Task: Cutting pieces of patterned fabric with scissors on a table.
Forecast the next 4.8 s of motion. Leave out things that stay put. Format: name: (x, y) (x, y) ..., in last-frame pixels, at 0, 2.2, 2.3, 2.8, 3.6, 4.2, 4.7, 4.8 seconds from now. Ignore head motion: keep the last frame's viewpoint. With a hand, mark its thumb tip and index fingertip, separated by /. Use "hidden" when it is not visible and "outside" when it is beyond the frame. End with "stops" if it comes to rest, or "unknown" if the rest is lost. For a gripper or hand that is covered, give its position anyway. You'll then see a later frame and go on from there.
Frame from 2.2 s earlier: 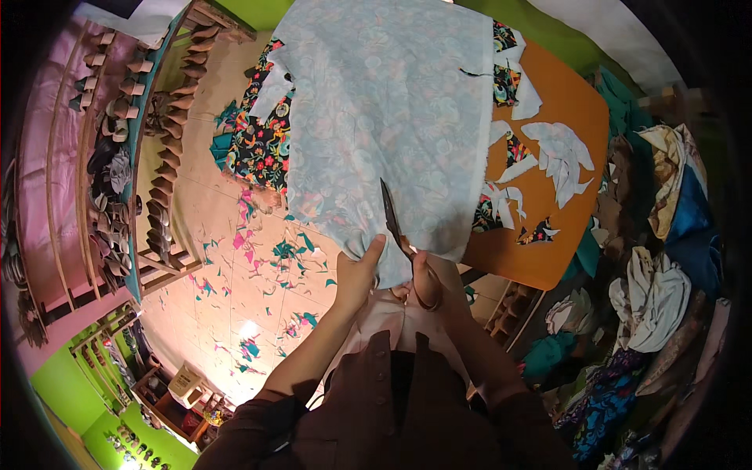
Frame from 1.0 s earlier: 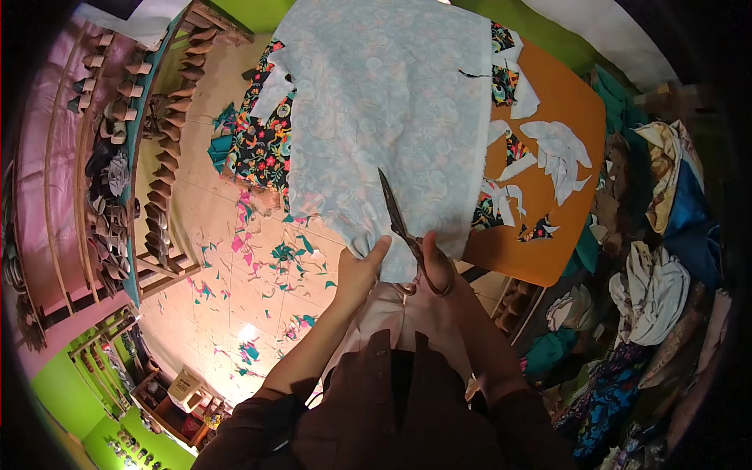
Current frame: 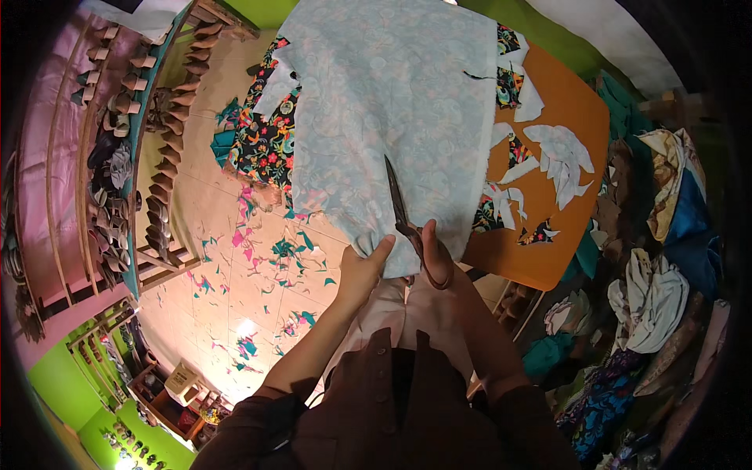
large tailor's scissors: (407, 226) (407, 212) (416, 239) (490, 251) (513, 232) (510, 240) (494, 229) (494, 227)
large pale patterned fabric sheet: (394, 125) (390, 121) (388, 117) (388, 121) (393, 108) stops
left hand: (389, 235)/(385, 250) (374, 238)/(372, 249) (364, 237)/(361, 242) (396, 249)/(363, 226) (447, 239)/(451, 226) (463, 234)/(464, 214) stops
right hand: (416, 231)/(398, 231) (425, 195)/(392, 225) (433, 225)/(404, 256) (512, 246)/(481, 265) (529, 227)/(502, 244) (529, 244)/(507, 260) (513, 225)/(489, 247) (516, 224)/(493, 247)

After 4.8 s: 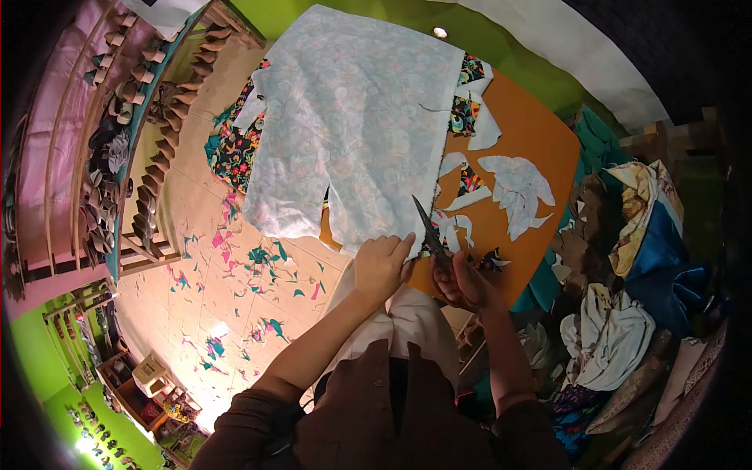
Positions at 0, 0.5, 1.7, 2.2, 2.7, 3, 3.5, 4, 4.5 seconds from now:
large tailor's scissors: (438, 251) (429, 243) (422, 235) (424, 232) (424, 229) (417, 229) (413, 221) (417, 218) (419, 220)
large pale patterned fabric sheet: (353, 130) (351, 130) (346, 129) (347, 128) (348, 125) (348, 123) (341, 119) stops
left hand: (408, 262)/(412, 236) (403, 267)/(414, 241) (394, 272)/(407, 250) (398, 273)/(403, 249) (402, 217)/(385, 208) (393, 217)/(386, 216) (393, 225)/(388, 223) (396, 227)/(390, 223) (399, 223)/(392, 221)
right hand: (459, 250)/(437, 271) (452, 235)/(428, 263) (434, 222)/(431, 254) (434, 220)/(421, 250) (441, 221)/(424, 251) (430, 223)/(418, 250) (427, 211)/(418, 246) (425, 206)/(423, 242) (437, 205)/(428, 245)

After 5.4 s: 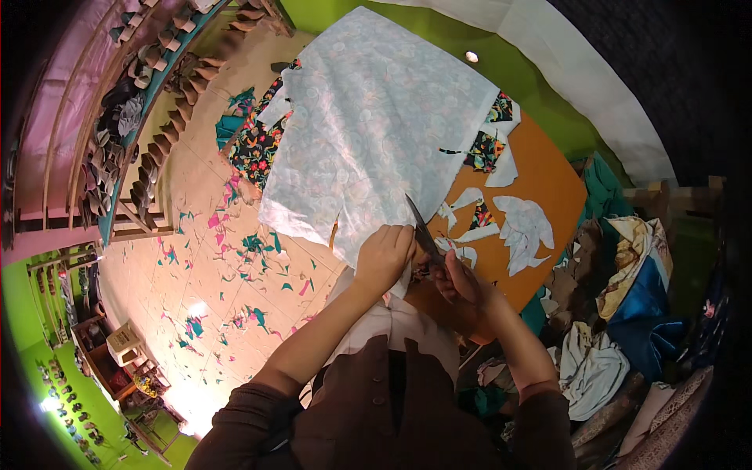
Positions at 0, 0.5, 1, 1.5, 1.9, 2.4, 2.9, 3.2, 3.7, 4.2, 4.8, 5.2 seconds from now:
large tailor's scissors: (434, 250) (433, 250) (433, 243) (433, 236) (435, 224) (436, 213) (435, 204) (439, 197) (441, 198) (431, 198) (427, 192) (425, 191)
left hand: (411, 241)/(411, 228) (412, 245)/(413, 232) (420, 250)/(414, 235) (415, 248)/(414, 240) (411, 254)/(414, 242) (413, 256)/(416, 247) (415, 262)/(418, 253) (423, 228)/(407, 223) (406, 204)/(400, 203) (410, 213)/(407, 212) (414, 221)/(414, 211) (416, 223)/(412, 212)
right hand: (451, 248)/(427, 269) (450, 247)/(428, 270) (448, 235)/(429, 269) (449, 224)/(424, 252) (447, 211)/(428, 242) (443, 202)/(438, 234) (438, 193)/(439, 221) (442, 181)/(442, 216) (453, 182)/(445, 219) (445, 185)/(441, 216) (435, 178)/(437, 207) (432, 178)/(440, 206)

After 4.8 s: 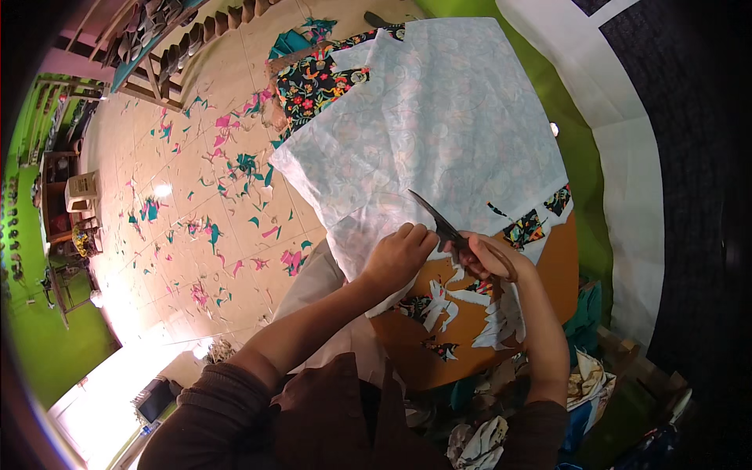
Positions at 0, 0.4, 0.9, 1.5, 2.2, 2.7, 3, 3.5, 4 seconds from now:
large tailor's scissors: (455, 236) (454, 234) (450, 229) (447, 219) (447, 224) (447, 223) (440, 220) (435, 216) (428, 214)
left hand: (423, 252)/(429, 243) (423, 255)/(427, 243) (422, 260)/(429, 245) (425, 265)/(431, 250) (432, 240)/(411, 228) (419, 227)/(412, 225) (419, 232)/(415, 230) (417, 237)/(416, 234) (418, 246)/(418, 241)
right hand: (474, 232)/(452, 253) (473, 231)/(455, 254) (464, 227)/(453, 248) (455, 216)/(455, 236) (462, 212)/(462, 244) (456, 222)/(454, 240) (455, 216)/(446, 239) (443, 218)/(457, 236) (432, 207)/(459, 230)

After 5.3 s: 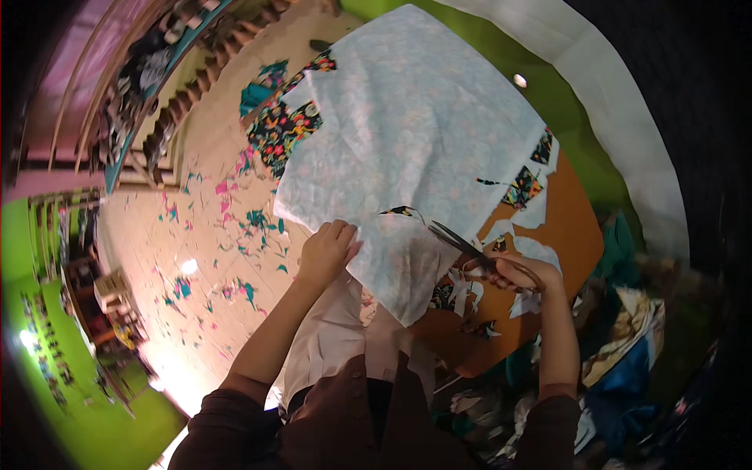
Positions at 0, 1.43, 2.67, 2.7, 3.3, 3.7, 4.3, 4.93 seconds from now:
large tailor's scissors: (479, 257) (349, 253) (357, 254) (356, 254) (357, 251) (358, 249) (415, 293) (402, 202)
large pale patterned fabric sheet: (405, 135) (399, 142) (394, 145) (394, 146) (393, 145) (396, 144) (397, 139) (406, 124)
small rounded pale fabric piece: (397, 264) (397, 264) (397, 264) (397, 264) (397, 264) (397, 264) (389, 254) (375, 249)
left hand: (358, 245)/(353, 230) (340, 241)/(350, 234) (345, 246)/(355, 237) (344, 246)/(355, 237) (343, 246)/(354, 237) (343, 247)/(353, 236) (356, 233)/(360, 227) (374, 208)/(379, 202)
right hand: (490, 263)/(473, 268) (341, 284)/(331, 257) (369, 275)/(338, 259) (368, 274)/(338, 259) (365, 269)/(339, 260) (369, 272)/(335, 263) (397, 291)/(399, 282) (390, 213)/(406, 207)

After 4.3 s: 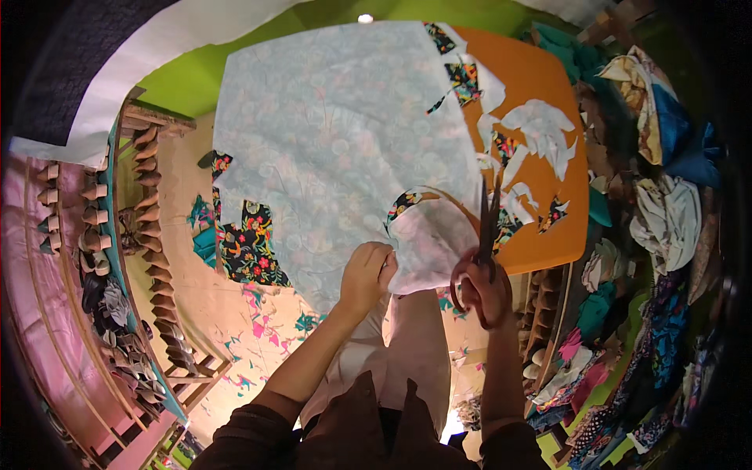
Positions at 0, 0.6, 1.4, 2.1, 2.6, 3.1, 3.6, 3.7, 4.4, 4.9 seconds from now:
large tailor's scissors: (485, 249) (397, 197) (525, 100) (612, 81) (629, 39) (629, 72) (627, 45) (619, 44) (598, 107) (620, 117)
large pale patterned fabric sheet: (341, 155) (330, 136) (420, 72) stops
small rounded pale fabric piece: (431, 244) (419, 257) (484, 208) (539, 69) (596, 73) (609, 108) (628, 151) (620, 149) (553, 72) (541, 70)
left hand: (392, 258)/(390, 250) (382, 225)/(381, 216) (473, 172)/(468, 180) (419, 62)/(484, 56) (510, 54)/(542, 66) (520, 67)/(552, 54) (564, 165)/(574, 148) (565, 156)/(569, 142) (548, 120)/(566, 132) (492, 105)/(497, 79)
right hand: (471, 264)/(463, 255) (399, 215)/(404, 196) (503, 115)/(503, 107) (602, 102)/(596, 94) (618, 33)/(618, 38) (633, 90)/(608, 71) (635, 92)/(608, 58) (628, 92)/(602, 64) (574, 104)/(580, 102) (596, 129)/(599, 111)

